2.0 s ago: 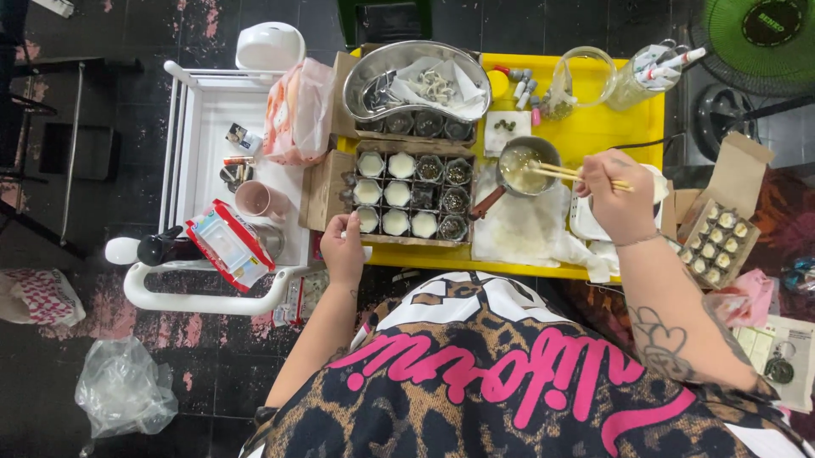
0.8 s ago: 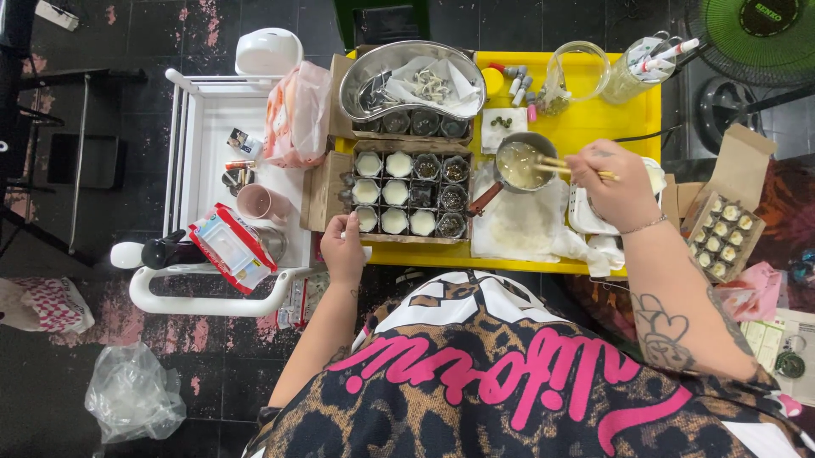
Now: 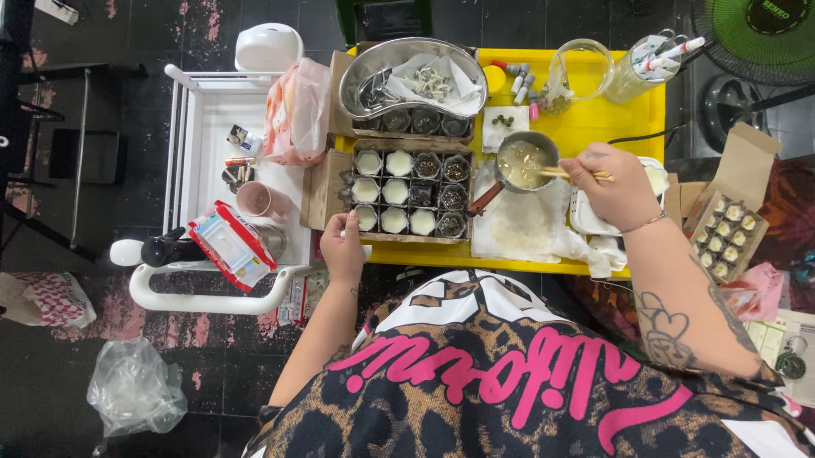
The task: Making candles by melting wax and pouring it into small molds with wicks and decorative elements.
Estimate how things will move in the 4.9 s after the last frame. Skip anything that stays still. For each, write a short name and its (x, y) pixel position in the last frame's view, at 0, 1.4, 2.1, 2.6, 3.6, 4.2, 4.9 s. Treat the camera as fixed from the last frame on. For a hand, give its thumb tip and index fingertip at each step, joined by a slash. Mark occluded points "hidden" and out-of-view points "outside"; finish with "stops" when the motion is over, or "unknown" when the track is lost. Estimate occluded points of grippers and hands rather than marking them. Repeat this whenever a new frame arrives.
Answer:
pair of wooden chopsticks: (573, 174) (578, 171) (587, 184) (586, 176) (594, 179) (625, 169) (472, 188)
right hand: (565, 163)/(572, 173) (573, 160)/(575, 172) (593, 173)/(587, 185) (582, 163)/(582, 175) (600, 165)/(591, 179) (672, 137)/(647, 160) (486, 162)/(476, 178)

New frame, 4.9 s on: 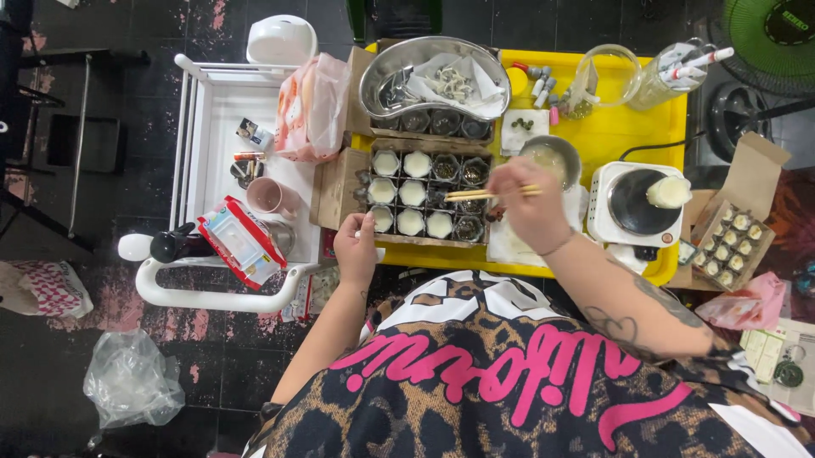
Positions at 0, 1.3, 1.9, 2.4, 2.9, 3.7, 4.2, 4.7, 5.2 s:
pair of wooden chopsticks: (492, 193) (464, 191) (468, 178) (475, 174) (554, 159) (615, 175) (609, 173) (591, 174) (599, 171)
left hand: (370, 215)/(373, 225) (370, 216)/(372, 225) (370, 216)/(373, 224) (369, 214)/(372, 222) (362, 215)/(367, 223) (371, 220)/(377, 228) (394, 220)/(398, 225) (407, 226)/(408, 233) (416, 225)/(418, 233)
right hand: (508, 168)/(496, 184) (447, 195)/(462, 196) (458, 168)/(472, 182) (460, 160)/(476, 174) (585, 122)/(573, 141) (607, 163)/(613, 176) (600, 164)/(605, 177) (570, 163)/(583, 171) (589, 159)/(593, 170)

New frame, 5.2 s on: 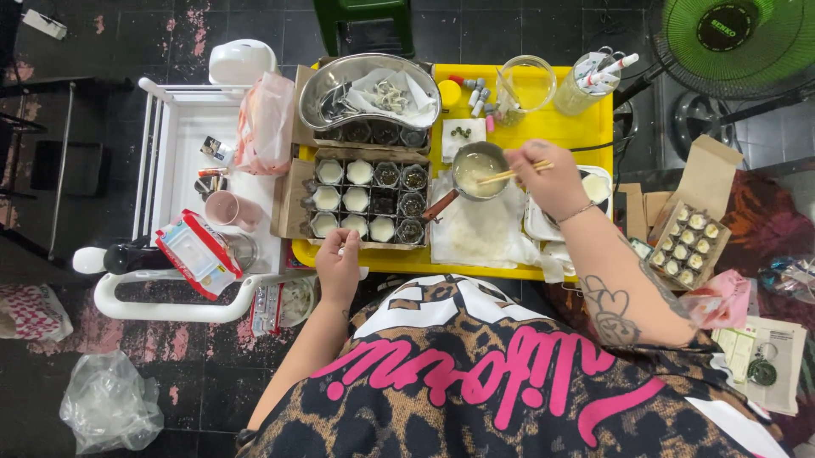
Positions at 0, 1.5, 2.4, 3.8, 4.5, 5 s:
pair of wooden chopsticks: (513, 173) (534, 182) (535, 225) (625, 229) (698, 249) (709, 250)
left hand: (354, 233)/(357, 241) (353, 222)/(356, 230) (357, 222)/(359, 230) (408, 222)/(407, 229) (598, 214)/(595, 171) (598, 210)/(592, 176)
right hand: (502, 162)/(509, 173) (543, 169)/(534, 182) (544, 224)/(537, 228) (697, 242)/(659, 246) (786, 271)/(746, 272) (792, 265)/(755, 268)

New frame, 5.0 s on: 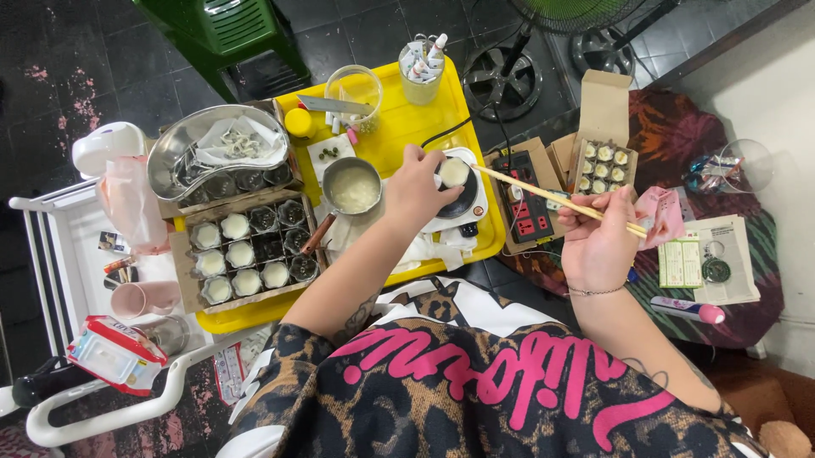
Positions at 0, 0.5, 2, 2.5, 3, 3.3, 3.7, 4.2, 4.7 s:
pair of wooden chopsticks: (560, 200) (564, 203) (384, 249) (374, 257) (360, 263) (356, 251) (352, 250) (351, 255) (345, 257)
small glass candle holder with wax: (452, 173) (446, 171) (347, 259) stops
left hand: (458, 192)/(442, 161) (452, 189)/(438, 161) (366, 266)/(346, 243) stops
right hand: (630, 192)/(601, 205) (634, 197)/(604, 209) (390, 230)/(392, 237) (370, 243)/(377, 249) (346, 262)/(355, 260) (340, 241)/(353, 243) (333, 248)/(346, 246) (333, 255)/(344, 247) (327, 263)/(338, 254)

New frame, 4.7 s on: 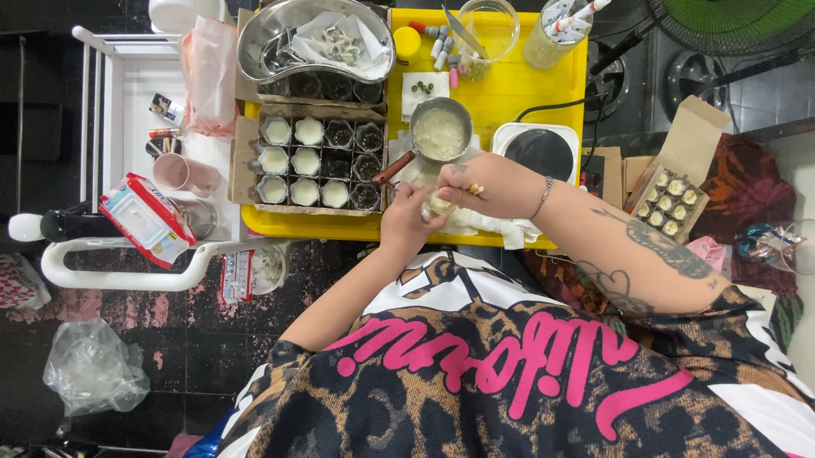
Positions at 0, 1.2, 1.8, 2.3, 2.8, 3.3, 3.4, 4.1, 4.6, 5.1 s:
pair of wooden chopsticks: (458, 196) (469, 214) (474, 205) (467, 199) (469, 192) (475, 189) (473, 186) (473, 185) (474, 181) (482, 177)
right hand: (441, 196)/(449, 191) (457, 213)/(463, 212) (461, 202)/(465, 202) (450, 199)/(455, 197) (458, 182)/(463, 184) (466, 178)/(471, 181) (463, 175)/(470, 182) (461, 170)/(467, 174) (460, 159)/(461, 169) (478, 150)/(473, 162)

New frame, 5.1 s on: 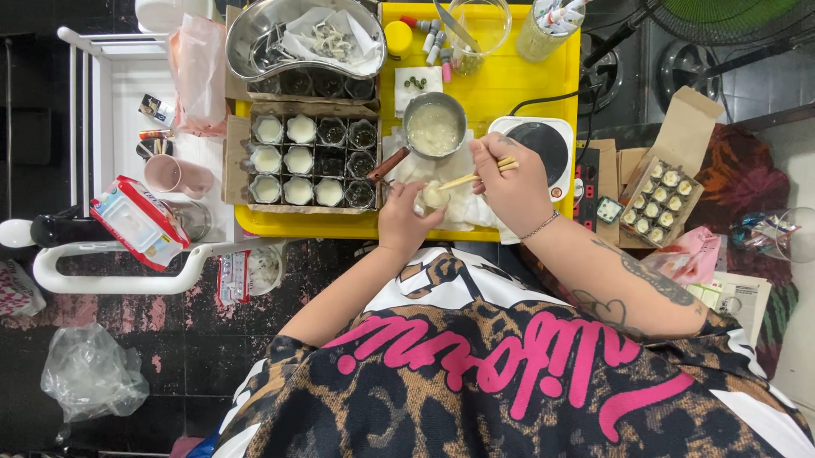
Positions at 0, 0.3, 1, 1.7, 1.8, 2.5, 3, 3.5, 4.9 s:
pair of wooden chopsticks: (476, 176) (477, 177) (467, 190) (458, 203) (460, 202) (462, 190) (465, 192) (467, 192) (509, 125)
small glass candle holder with wax: (434, 196) (434, 195) (433, 196) (431, 195) (431, 196) (434, 197) (434, 197) (433, 196) (439, 124)
left hand: (443, 209)/(425, 186) (443, 209)/(426, 184) (444, 208)/(424, 185) (440, 209)/(423, 185) (441, 208)/(423, 186) (444, 208)/(425, 185) (444, 208)/(424, 186) (443, 208)/(423, 184) (433, 150)/(438, 115)
right hand: (471, 149)/(467, 161) (474, 145)/(476, 166) (459, 175)/(463, 179) (438, 208)/(444, 202) (441, 207)/(455, 204) (444, 190)/(451, 188) (444, 192)/(448, 188) (451, 190)/(457, 188) (525, 102)/(514, 111)

